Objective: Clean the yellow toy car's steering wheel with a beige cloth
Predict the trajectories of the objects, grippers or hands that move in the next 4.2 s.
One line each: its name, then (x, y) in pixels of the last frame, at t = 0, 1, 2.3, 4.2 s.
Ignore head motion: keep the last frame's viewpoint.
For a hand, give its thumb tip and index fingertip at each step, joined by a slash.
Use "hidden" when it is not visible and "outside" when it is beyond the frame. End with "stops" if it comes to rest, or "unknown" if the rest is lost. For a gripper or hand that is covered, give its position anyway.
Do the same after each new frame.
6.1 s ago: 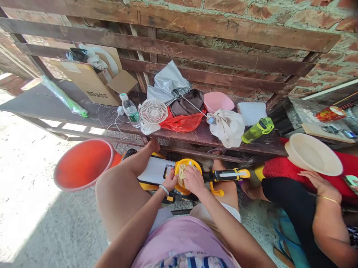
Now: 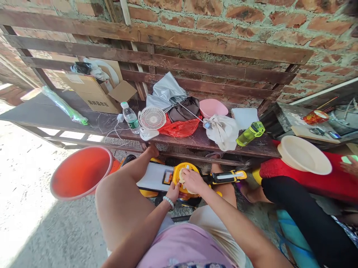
beige cloth: (183, 176) (183, 176) (182, 174) (187, 195)
right hand: (185, 179)/(183, 177) (186, 178)/(186, 175) (180, 170)/(178, 166) (189, 199)/(185, 196)

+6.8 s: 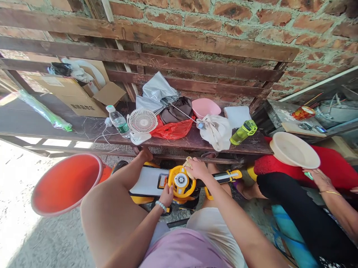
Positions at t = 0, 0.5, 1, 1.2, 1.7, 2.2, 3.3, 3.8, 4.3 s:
beige cloth: (189, 167) (186, 166) (187, 168) (189, 169) (194, 193) (197, 188) (194, 185) (181, 211) (169, 189)
right hand: (187, 168)/(188, 162) (188, 169)/(185, 165) (186, 173)/(184, 166) (189, 172)/(188, 166) (191, 188)/(194, 184) (193, 182)/(196, 180) (192, 193)/(191, 183) (181, 211)/(180, 204) (172, 198)/(171, 186)

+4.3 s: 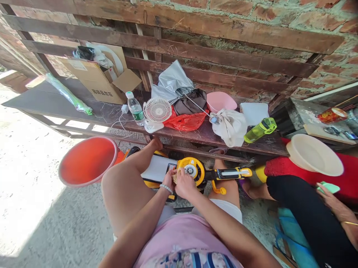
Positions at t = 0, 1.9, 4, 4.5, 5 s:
beige cloth: (177, 177) (184, 186) (183, 189) (191, 196) (200, 189)
right hand: (179, 185)/(179, 175) (185, 193)/(184, 185) (184, 187)/(177, 179) (194, 194)/(194, 189) (201, 184)/(199, 183)

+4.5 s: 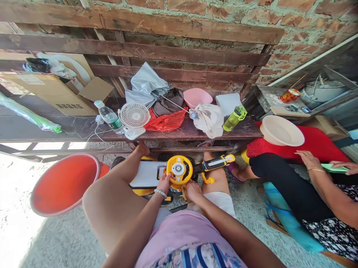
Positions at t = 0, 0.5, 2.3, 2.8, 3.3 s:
beige cloth: (185, 193) (193, 184) (188, 159) (193, 159) (191, 156)
right hand: (187, 190)/(187, 186) (192, 179)/(190, 178) (187, 162)/(185, 160) (188, 159)/(189, 156) (188, 157)/(187, 155)

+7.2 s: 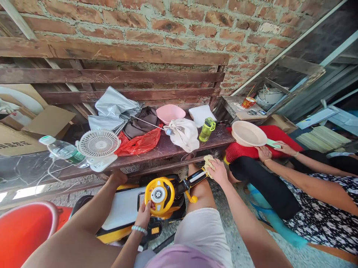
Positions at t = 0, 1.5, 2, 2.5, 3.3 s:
beige cloth: (208, 164) (203, 182) (200, 183) (204, 180) hidden
right hand: (208, 168)/(207, 162) (203, 183)/(203, 171) (203, 192)/(195, 178) (205, 184)/(202, 172) unknown

